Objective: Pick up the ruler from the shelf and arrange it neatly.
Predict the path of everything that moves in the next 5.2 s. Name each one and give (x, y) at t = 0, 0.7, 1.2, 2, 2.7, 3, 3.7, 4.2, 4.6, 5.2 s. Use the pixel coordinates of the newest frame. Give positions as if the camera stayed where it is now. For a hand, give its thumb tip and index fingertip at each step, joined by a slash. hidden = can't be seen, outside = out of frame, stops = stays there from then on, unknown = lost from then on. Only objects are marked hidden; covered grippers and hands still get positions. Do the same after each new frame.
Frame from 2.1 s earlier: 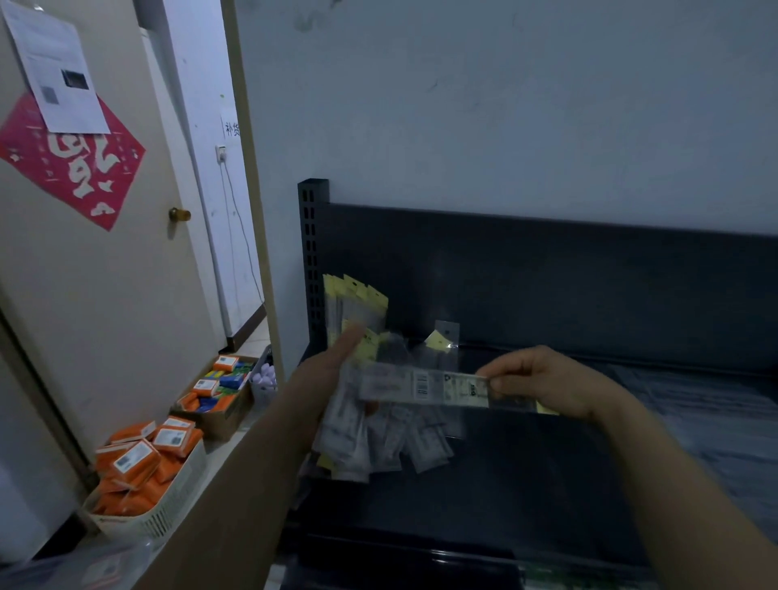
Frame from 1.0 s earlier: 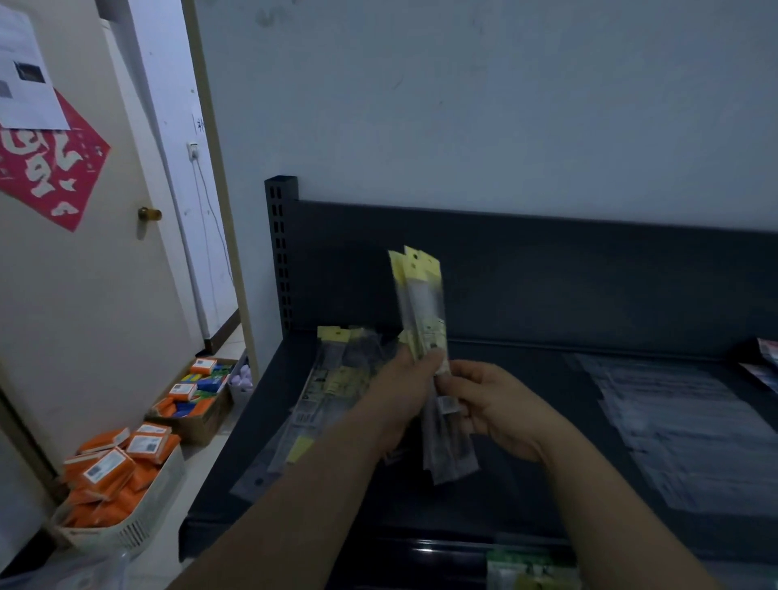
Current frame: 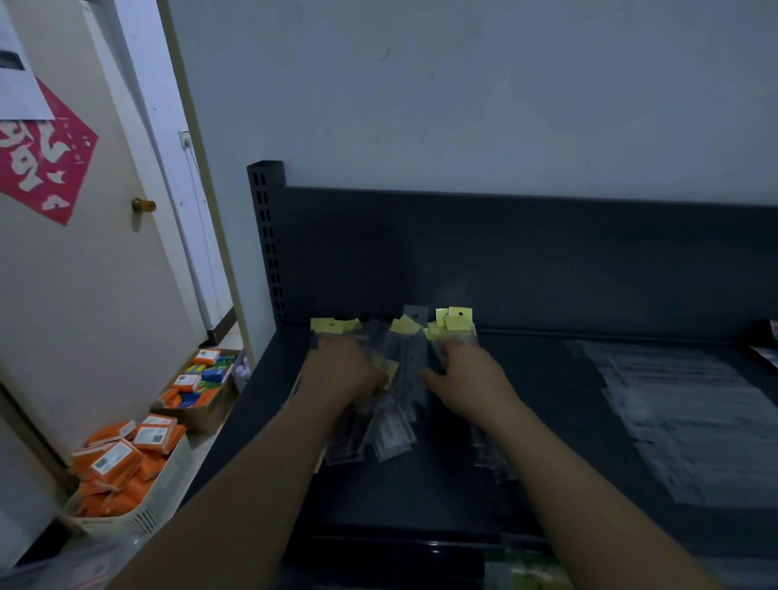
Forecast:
bunch of clear packaged rulers: (412, 355) (413, 312) (453, 315) (442, 328) (397, 340) (395, 328) (459, 315) (427, 351) (451, 339) (469, 334)
second bunch of yellow-tagged packaged rulers: (365, 395) (356, 397) (354, 392) (357, 385) (358, 415) (358, 415) (358, 388) (347, 394) (352, 393) (360, 388)
left hand: (380, 377)/(359, 379) (348, 356)/(362, 356) (377, 387)/(350, 384) (353, 381)/(330, 385) (370, 339)/(377, 355) (379, 329)/(389, 343) (395, 404)/(380, 416) (301, 389)/(290, 383) (325, 382)/(294, 379) (314, 381)/(311, 383)
right hand: (419, 367)/(432, 368) (397, 339)/(403, 347) (437, 335)/(434, 344) (428, 347)/(424, 358) (400, 356)/(392, 365) (398, 347)/(390, 352) (456, 342)/(451, 339) (426, 372)/(415, 365) (455, 359)/(445, 355) (469, 353)/(456, 345)

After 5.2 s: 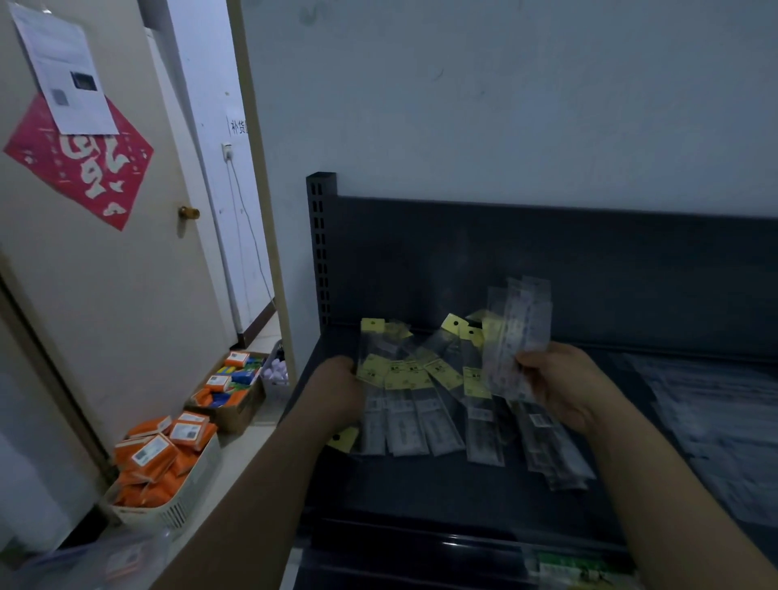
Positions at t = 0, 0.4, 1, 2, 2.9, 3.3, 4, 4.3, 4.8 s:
bunch of yellow-tagged packaged rulers: (530, 409) (530, 409) (530, 409) (530, 409) (530, 409) (528, 393) (571, 376) (553, 348) (551, 428)
bunch of clear packaged rulers: (517, 341) (524, 344) (688, 396) outside hidden hidden hidden hidden hidden
second bunch of yellow-tagged packaged rulers: (407, 389) (428, 392) stops
left hand: (364, 380)/(360, 382) (455, 360)/(442, 346) (643, 372)/(641, 366) outside (531, 395)/(535, 411) (519, 388)/(512, 390) (552, 367)/(549, 356) (541, 315)/(458, 319) (546, 423)/(531, 429)
right hand: (517, 360)/(503, 352) (531, 366)/(520, 361) (756, 445)/(719, 417) outside (623, 420)/(602, 399) (540, 387)/(532, 393) (570, 361)/(553, 369) (585, 356)/(576, 361) (576, 431)/(565, 417)

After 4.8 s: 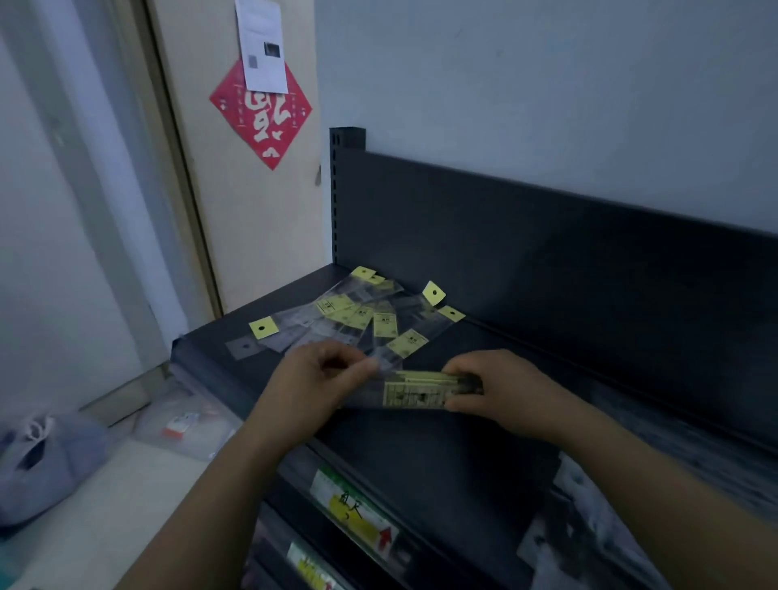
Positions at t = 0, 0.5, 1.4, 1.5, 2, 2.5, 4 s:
bunch of yellow-tagged packaged rulers: (413, 389) (441, 328) (527, 303) (529, 312) (458, 382) (423, 341) (372, 318)
second bunch of yellow-tagged packaged rulers: (355, 319) (355, 319) (478, 399) (495, 406) (487, 416) stops
left hand: (379, 367)/(371, 370) (346, 289)/(326, 296) (509, 410)/(451, 358) (517, 414)/(465, 365) (430, 372)/(420, 327) (389, 330)/(386, 316) (340, 329)/(356, 294)
right hand: (440, 404)/(440, 390) (483, 363)/(488, 354) (551, 350)/(554, 349) (550, 356)/(557, 359) (489, 405)/(499, 394) (481, 359)/(482, 344) (387, 347)/(414, 313)

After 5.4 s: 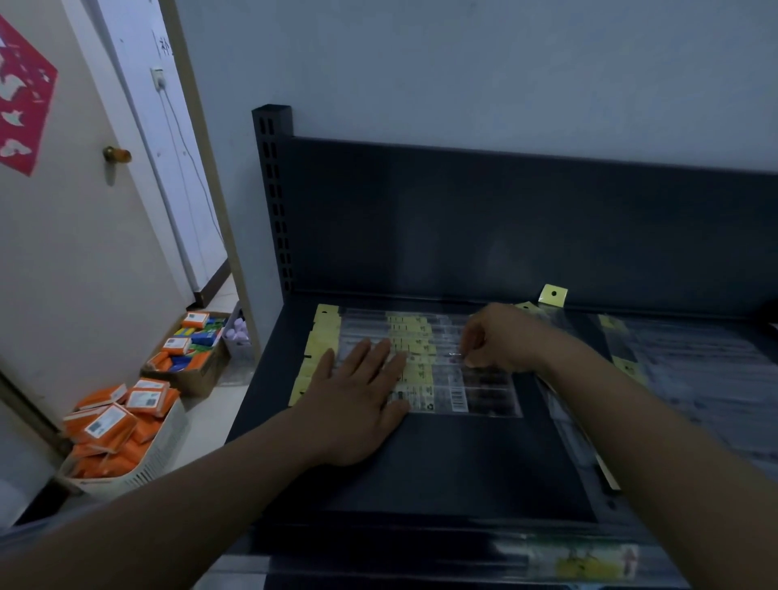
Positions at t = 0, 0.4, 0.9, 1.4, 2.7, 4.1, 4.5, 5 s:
second bunch of yellow-tagged packaged rulers: (571, 389) (571, 389) (571, 389) (571, 389) (571, 389) (547, 366) (552, 370) (540, 355)
clear packaged ruler: (425, 355) (425, 356) (447, 304) (609, 361) (777, 479) hidden hidden hidden
left hand: (405, 399)/(404, 348) (406, 397)/(403, 344) (404, 388)/(402, 340) (577, 367)/(555, 307) (674, 409)/(621, 380) (512, 338)/(527, 338) (488, 360)/(507, 365) (563, 352)/(560, 355)
right hand: (466, 358)/(462, 352) (473, 350)/(480, 354) (514, 314)/(511, 316) (686, 396)/(677, 387) outside/(772, 400) (587, 375)/(597, 376) (581, 395)/(596, 388) (591, 373)/(577, 390)

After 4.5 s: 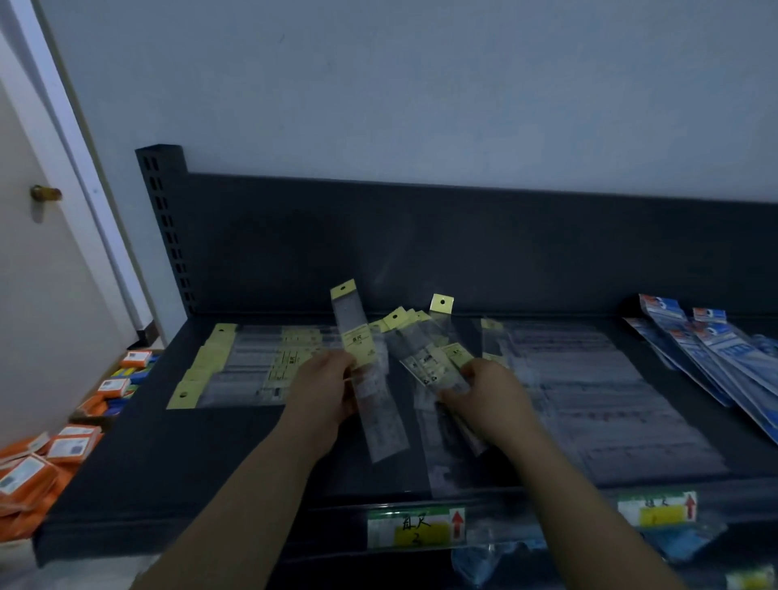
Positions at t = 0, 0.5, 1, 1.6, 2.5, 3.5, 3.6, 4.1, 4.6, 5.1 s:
second bunch of yellow-tagged packaged rulers: (425, 369) (409, 355) (348, 384) (359, 387) (368, 373) (364, 380) (365, 379) (409, 363) (375, 383) (378, 383)
left hand: (352, 361)/(363, 363) (410, 348)/(415, 352) (353, 372)/(366, 365) (362, 379)/(375, 365) (375, 367)/(386, 352) (371, 373)/(380, 359) (369, 373)/(378, 360) (423, 359)/(419, 344) (389, 380)/(388, 357) (389, 382)/(396, 364)
right hand: (441, 387)/(458, 381) (434, 365)/(423, 380) (436, 395)/(452, 390) (451, 375)/(463, 388) (466, 362)/(466, 376) (439, 392)/(468, 381) (446, 385)/(467, 385) (440, 347)/(431, 356) (483, 412)/(500, 406) (482, 373)/(503, 389)

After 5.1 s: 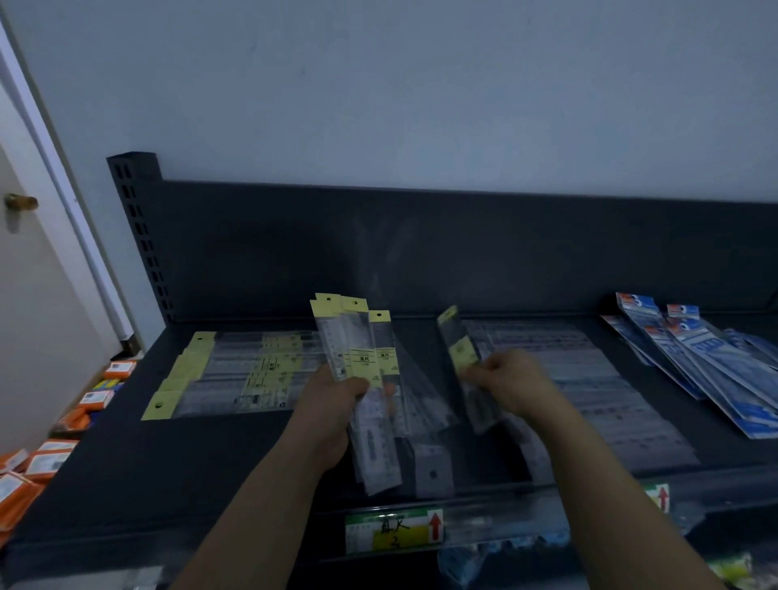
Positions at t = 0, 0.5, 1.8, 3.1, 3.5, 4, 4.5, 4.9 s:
second bunch of yellow-tagged packaged rulers: (359, 387) (327, 380) (340, 387) (286, 379) (223, 359) (252, 420) (259, 423) (242, 439)
clear packaged ruler: (423, 387) hidden (418, 371) (424, 365) (423, 373) stops
left hand: (368, 386)/(375, 367) (333, 375)/(337, 359) (345, 380)/(356, 362) (283, 357)/(305, 354) (202, 353)/(163, 332) (189, 415)/(200, 396) (213, 439)/(222, 387) (189, 472)/(207, 415)
right hand: (461, 374)/(481, 389) (389, 377)/(417, 384) (420, 408)/(440, 410) (445, 368)/(463, 374) (273, 397)/(271, 391) (306, 413)/(298, 394) (302, 442)/(311, 385) (278, 496)/(301, 409)

